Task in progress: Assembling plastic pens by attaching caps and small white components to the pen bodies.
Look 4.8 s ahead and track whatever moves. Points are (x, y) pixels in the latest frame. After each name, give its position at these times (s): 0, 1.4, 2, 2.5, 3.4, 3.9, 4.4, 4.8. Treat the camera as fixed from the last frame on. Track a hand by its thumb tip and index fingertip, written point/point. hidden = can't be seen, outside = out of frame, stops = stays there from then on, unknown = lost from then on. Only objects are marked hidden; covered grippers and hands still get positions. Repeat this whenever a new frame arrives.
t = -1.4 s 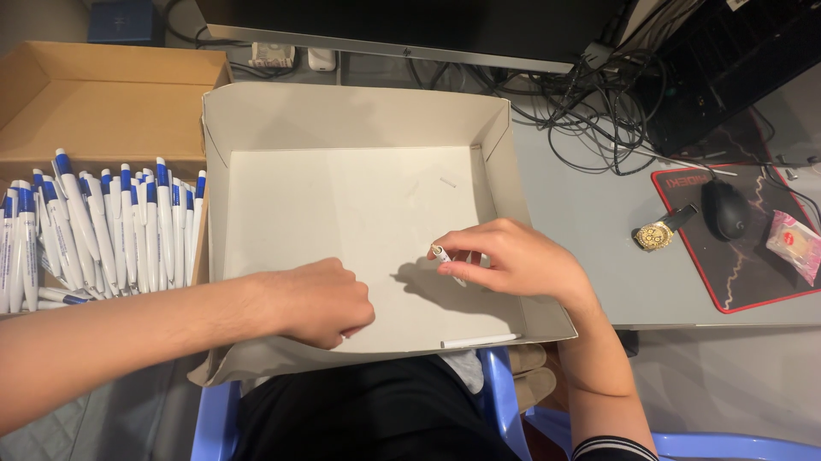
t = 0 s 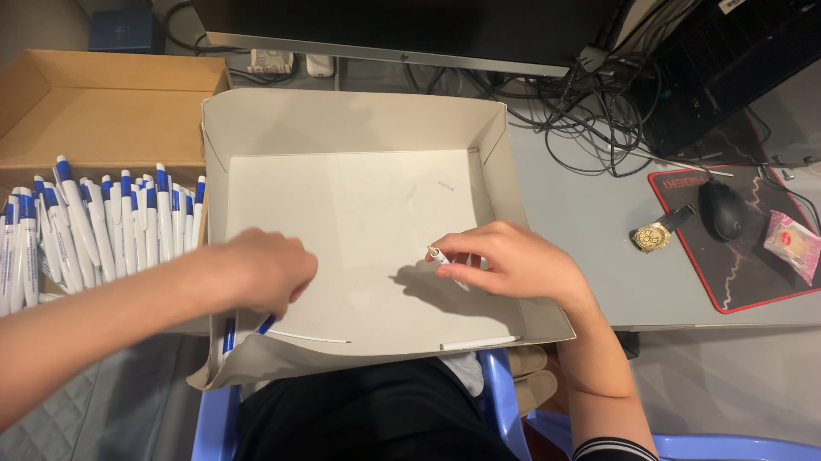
white pen barrel with printed text: (452, 269) (466, 235) (464, 238) (457, 244) (460, 249) (444, 233) (413, 251) (409, 254)
blue pen cap with white clip: (268, 323) (384, 200) (409, 229) (415, 240) (418, 245) (393, 250) (368, 254) (347, 257)
left hand: (276, 306)/(282, 301) (384, 209)/(397, 191) (404, 234)/(419, 220) (413, 244)/(420, 238) (433, 245)/(434, 242) (401, 229)/(407, 236) (335, 273)/(385, 238) (347, 267)/(380, 246)
right hand: (442, 272)/(437, 270) (460, 232)/(434, 235) (453, 239)/(425, 235) (448, 248)/(430, 246) (450, 260)/(439, 245) (458, 243)/(442, 228) (457, 248)/(440, 246) (450, 254)/(428, 256)

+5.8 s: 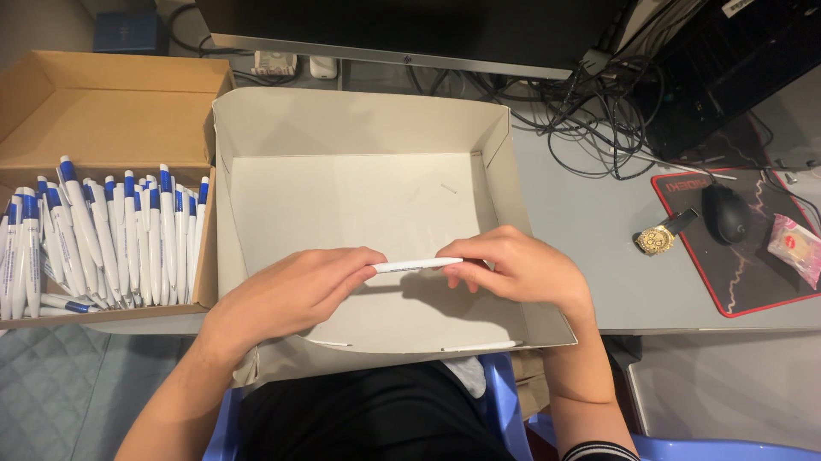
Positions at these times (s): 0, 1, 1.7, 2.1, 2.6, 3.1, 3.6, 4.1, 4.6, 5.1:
left hand: (370, 269)/(376, 281) (371, 276)/(373, 284) (377, 293)/(388, 276) (376, 283)/(375, 286) (384, 293)/(380, 289) (381, 292)/(377, 288) (376, 280)/(368, 295) (381, 294)/(381, 281) (376, 286)/(373, 284) (375, 278)/(374, 290)
right hand: (447, 270)/(442, 281) (449, 272)/(433, 265) (450, 265)/(452, 284) (448, 272)/(439, 278) (448, 269)/(442, 281) (449, 266)/(453, 288) (447, 276)/(437, 277) (449, 269)/(449, 286) (449, 267)/(446, 284) (447, 279)/(440, 288)

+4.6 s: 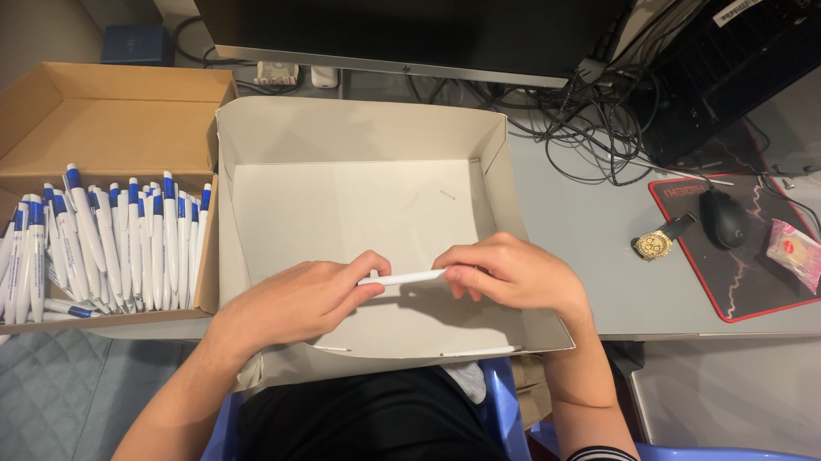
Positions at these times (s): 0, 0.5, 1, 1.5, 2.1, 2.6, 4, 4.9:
white pen barrel with printed text: (408, 278) (412, 279) (408, 282) (412, 281) (407, 282) (413, 279) (420, 250) (414, 256)
blue pen cap with white clip: (355, 289) (355, 289) (355, 289) (355, 288) (355, 288) hidden (351, 256) (345, 259)
left hand: (374, 291)/(372, 289) (374, 282)/(373, 295) (379, 302)/(379, 287) (374, 291)/(380, 288) (378, 300)/(374, 287) (372, 287)/(363, 292) (357, 265)/(367, 264) (352, 269)/(361, 260)
right hand: (447, 272)/(444, 288) (445, 283)/(438, 293) (444, 280)/(465, 304) (442, 285)/(454, 299) (447, 277)/(452, 299) (443, 285)/(444, 296) (451, 256)/(445, 268) (452, 259)/(448, 274)

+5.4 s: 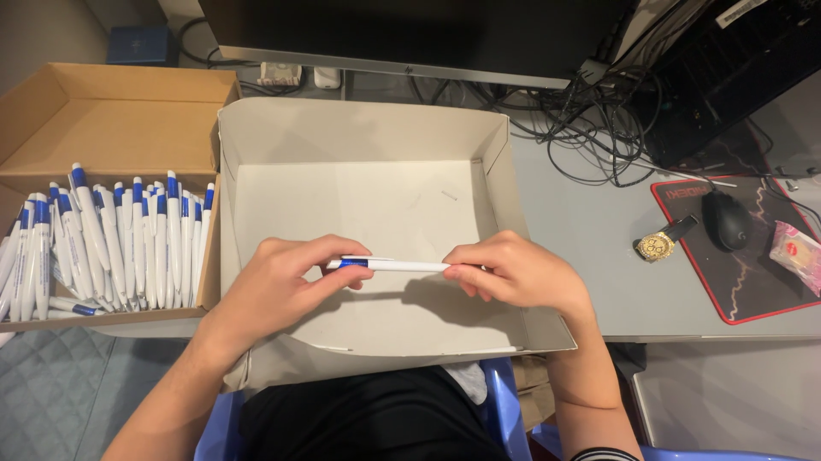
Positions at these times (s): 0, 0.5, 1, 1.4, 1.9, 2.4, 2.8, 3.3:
white pen barrel with printed text: (413, 266) (167, 225) (125, 240) (129, 250) stops
blue pen cap with white clip: (353, 262) (77, 140) (108, 176) (115, 183) (126, 192) stops
left hand: (362, 270)/(374, 260) (127, 154)/(113, 145) (139, 182)/(102, 166) (143, 179)/(111, 162) (304, 323)/(306, 316) (301, 341)/(298, 348) (296, 324)/(295, 334) (300, 323)/(299, 325)
right hand: (452, 269)/(453, 286) (446, 318)/(460, 307) (478, 350)/(488, 333) (491, 354)/(489, 348) (491, 355)/(483, 347) (493, 354)/(489, 347) (494, 356)/(502, 345) (495, 355)/(509, 340)

